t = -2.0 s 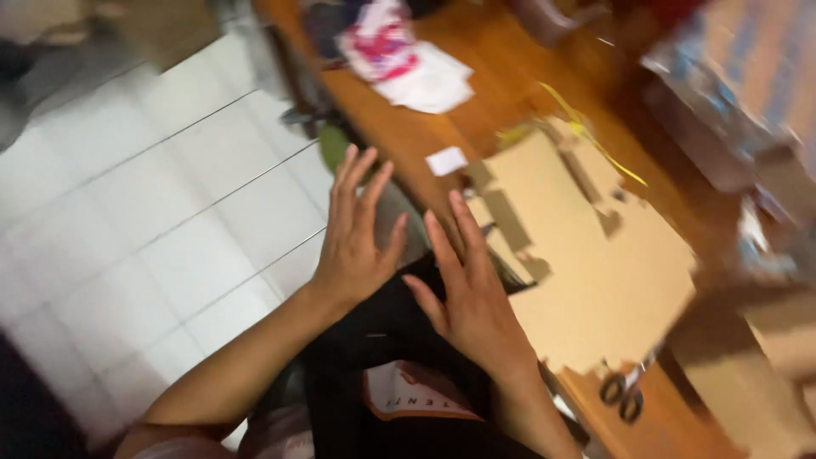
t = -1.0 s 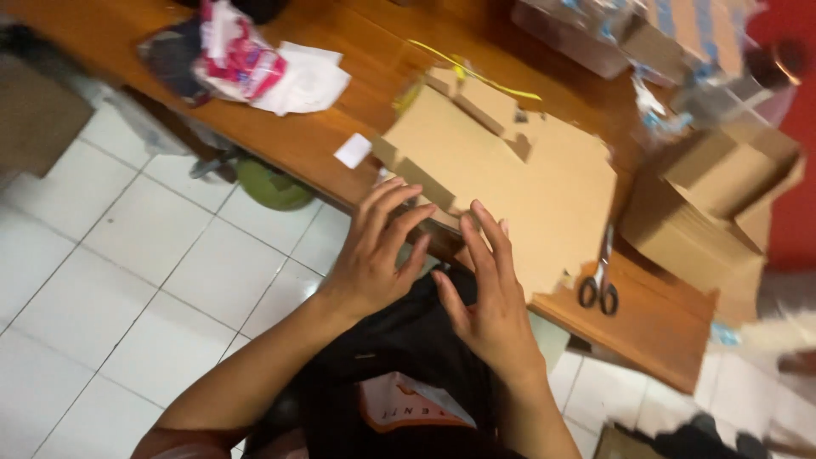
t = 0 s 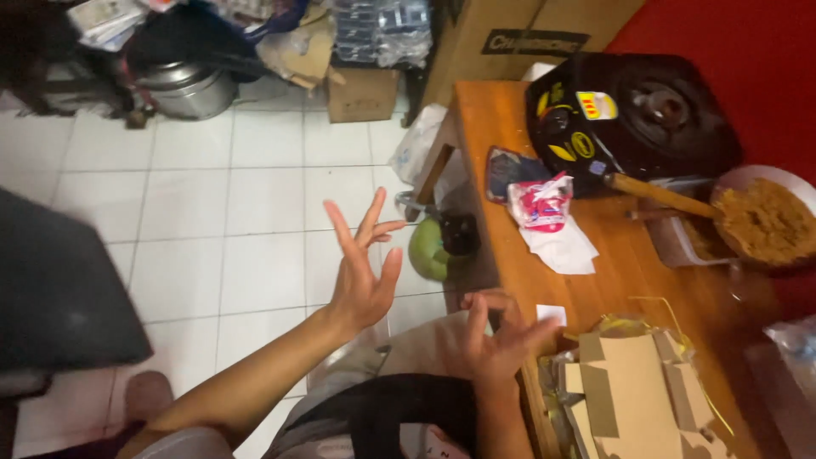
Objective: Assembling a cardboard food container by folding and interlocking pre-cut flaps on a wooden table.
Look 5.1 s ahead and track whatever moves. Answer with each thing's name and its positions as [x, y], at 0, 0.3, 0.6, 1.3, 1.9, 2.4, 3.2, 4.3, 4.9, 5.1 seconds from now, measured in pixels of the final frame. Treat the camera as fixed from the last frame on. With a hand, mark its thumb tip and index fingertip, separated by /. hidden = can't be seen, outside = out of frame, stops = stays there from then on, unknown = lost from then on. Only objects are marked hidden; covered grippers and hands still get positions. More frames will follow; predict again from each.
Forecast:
left hand: [397, 251]/[329, 208] [406, 272]/[351, 219] [406, 275]/[356, 221] [451, 293]/[432, 235] [440, 302]/[444, 311] [448, 303]/[453, 297] outside outside outside outside
right hand: [480, 301]/[555, 321] [453, 310]/[525, 322] [414, 318]/[481, 293] [454, 314]/[528, 303] [452, 310]/[519, 294] [452, 311]/[490, 283] outside outside outside outside

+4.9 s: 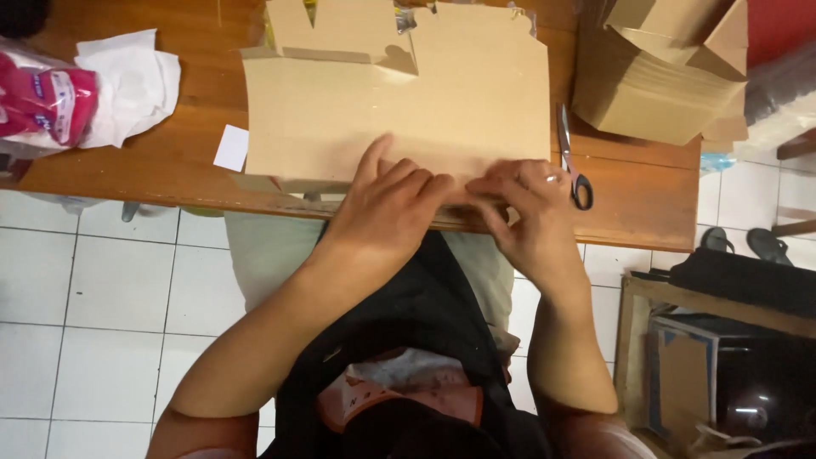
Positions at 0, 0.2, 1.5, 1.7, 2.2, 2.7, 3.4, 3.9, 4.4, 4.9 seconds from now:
left hand: [435, 200]/[440, 193] [430, 173]/[442, 142] [465, 239]/[446, 194] [465, 238]/[446, 192] [464, 238]/[448, 192] [458, 243]/[446, 204] [464, 238]/[449, 192] stops
right hand: [469, 202]/[466, 188] [458, 184]/[489, 191] [460, 103]/[477, 48] [479, 90]/[488, 62] [440, 140]/[459, 91] [417, 116]/[445, 98] [507, 134]/[505, 97] [525, 121]/[535, 84] [533, 105]/[530, 99] [532, 92]/[545, 90]

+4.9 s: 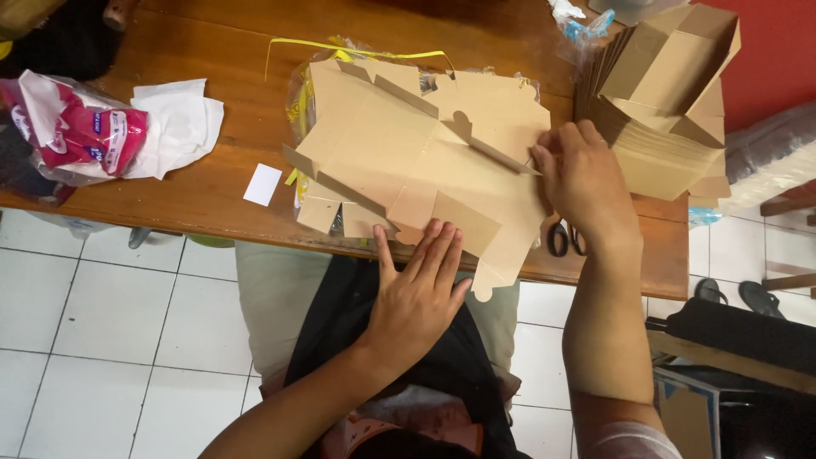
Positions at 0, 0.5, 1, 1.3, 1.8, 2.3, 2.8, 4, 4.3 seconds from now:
brown die-cut cardboard food box blank: [421, 163] [420, 163] [424, 162] [424, 162] [418, 172] [414, 168] [412, 176] stops
left hand: [474, 275]/[464, 236] [476, 275]/[465, 236] [470, 279]/[463, 234] [470, 275]/[463, 234] [477, 272]/[478, 243] [488, 259]/[471, 228] [489, 244]/[470, 215] [494, 253]/[473, 218] [499, 240]/[470, 224]
right hand: [538, 151]/[549, 150] [542, 174]/[548, 145] [552, 184]/[542, 174] [527, 202]/[527, 188] [538, 227]/[538, 194] [515, 263]/[495, 243] [498, 248]/[502, 238] [535, 253]/[560, 207] [540, 176]/[562, 139]

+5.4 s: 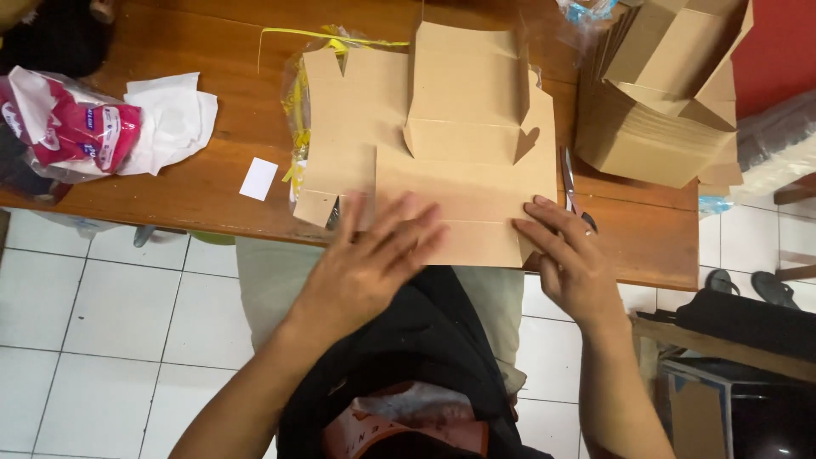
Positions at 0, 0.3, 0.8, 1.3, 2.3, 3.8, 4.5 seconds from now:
brown die-cut cardboard food box blank: [467, 150] [474, 151] [471, 152] [474, 148] [478, 153] [462, 175] [475, 174]
left hand: [427, 261]/[450, 230] [417, 241]/[425, 221] [435, 230]/[433, 218] [465, 242]/[481, 206] [390, 241]/[380, 186] [380, 234]/[406, 205] [411, 205]/[382, 202]
right hand: [548, 235]/[514, 222] [523, 253]/[524, 232] [519, 232]/[516, 224] [482, 215]/[484, 194] [532, 232]/[534, 232] [518, 275]/[512, 209] [516, 216]/[519, 229]

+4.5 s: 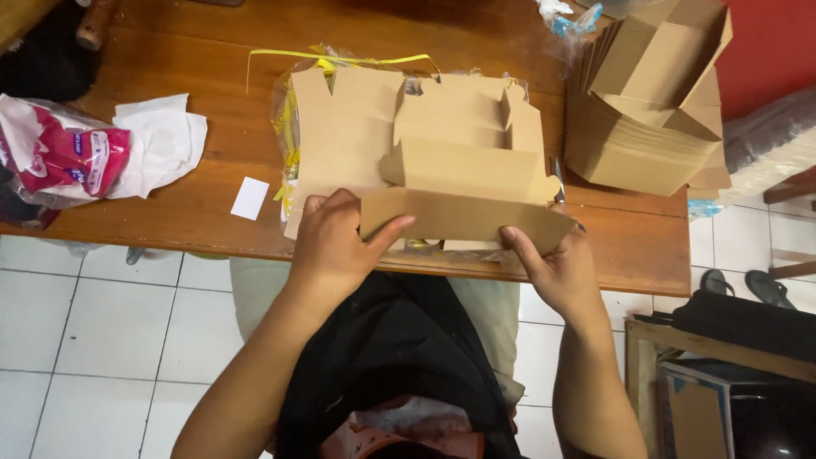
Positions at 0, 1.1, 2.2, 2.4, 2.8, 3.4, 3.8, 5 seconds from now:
brown die-cut cardboard food box blank: [464, 191] [449, 174] [450, 225] [451, 218] [457, 214] [473, 169] [458, 157] [461, 159]
left hand: [402, 224]/[373, 221] [418, 210]/[391, 171] [376, 242]/[394, 226] [384, 247]/[395, 226] [396, 232]/[409, 233] [417, 218]/[386, 205] [426, 193]/[398, 137] [440, 223]/[448, 204]
right hand: [506, 231]/[510, 243] [494, 226]/[564, 165] [519, 256]/[496, 237] [519, 256]/[494, 233] [516, 241]/[508, 227] [503, 215]/[554, 200] [491, 203]/[570, 144] [451, 238]/[464, 197]

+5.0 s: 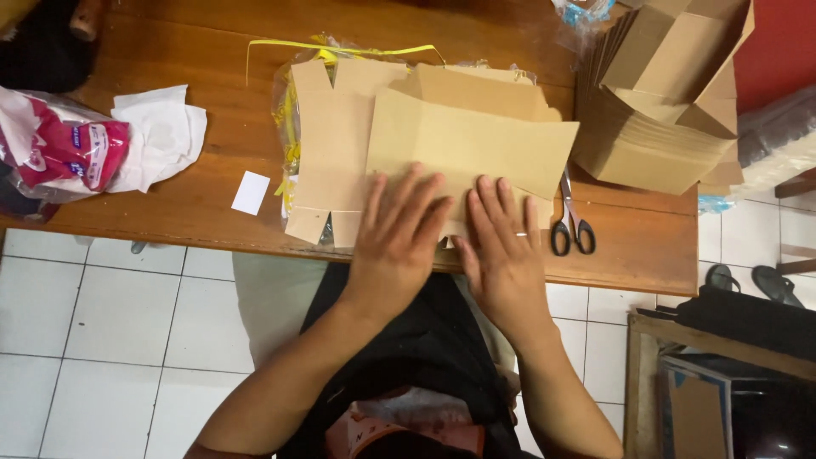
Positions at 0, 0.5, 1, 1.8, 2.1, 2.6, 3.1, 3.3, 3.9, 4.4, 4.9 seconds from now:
brown die-cut cardboard food box blank: [467, 156] [467, 160] [465, 157] [488, 159] [459, 191] [463, 228] [466, 243] [466, 248] [461, 260] [458, 262] [467, 255]
left hand: [443, 221]/[452, 202] [445, 235]/[457, 214] [432, 224]/[430, 215] [418, 208]/[371, 142] [391, 222]/[422, 226] [385, 200]/[366, 150] [415, 197]/[392, 134] [399, 185]/[402, 133] [395, 167]/[417, 131] [396, 163]/[414, 122] [412, 162]/[409, 96]
right hand: [455, 237]/[468, 194] [459, 243]/[473, 198] [500, 244]/[512, 200] [537, 193]/[636, 145] [526, 218]/[550, 192] [551, 190]/[609, 141] [538, 201]/[568, 144] [529, 193]/[564, 128] [507, 168]/[507, 127] [507, 179]/[504, 139] [514, 169]/[521, 157]

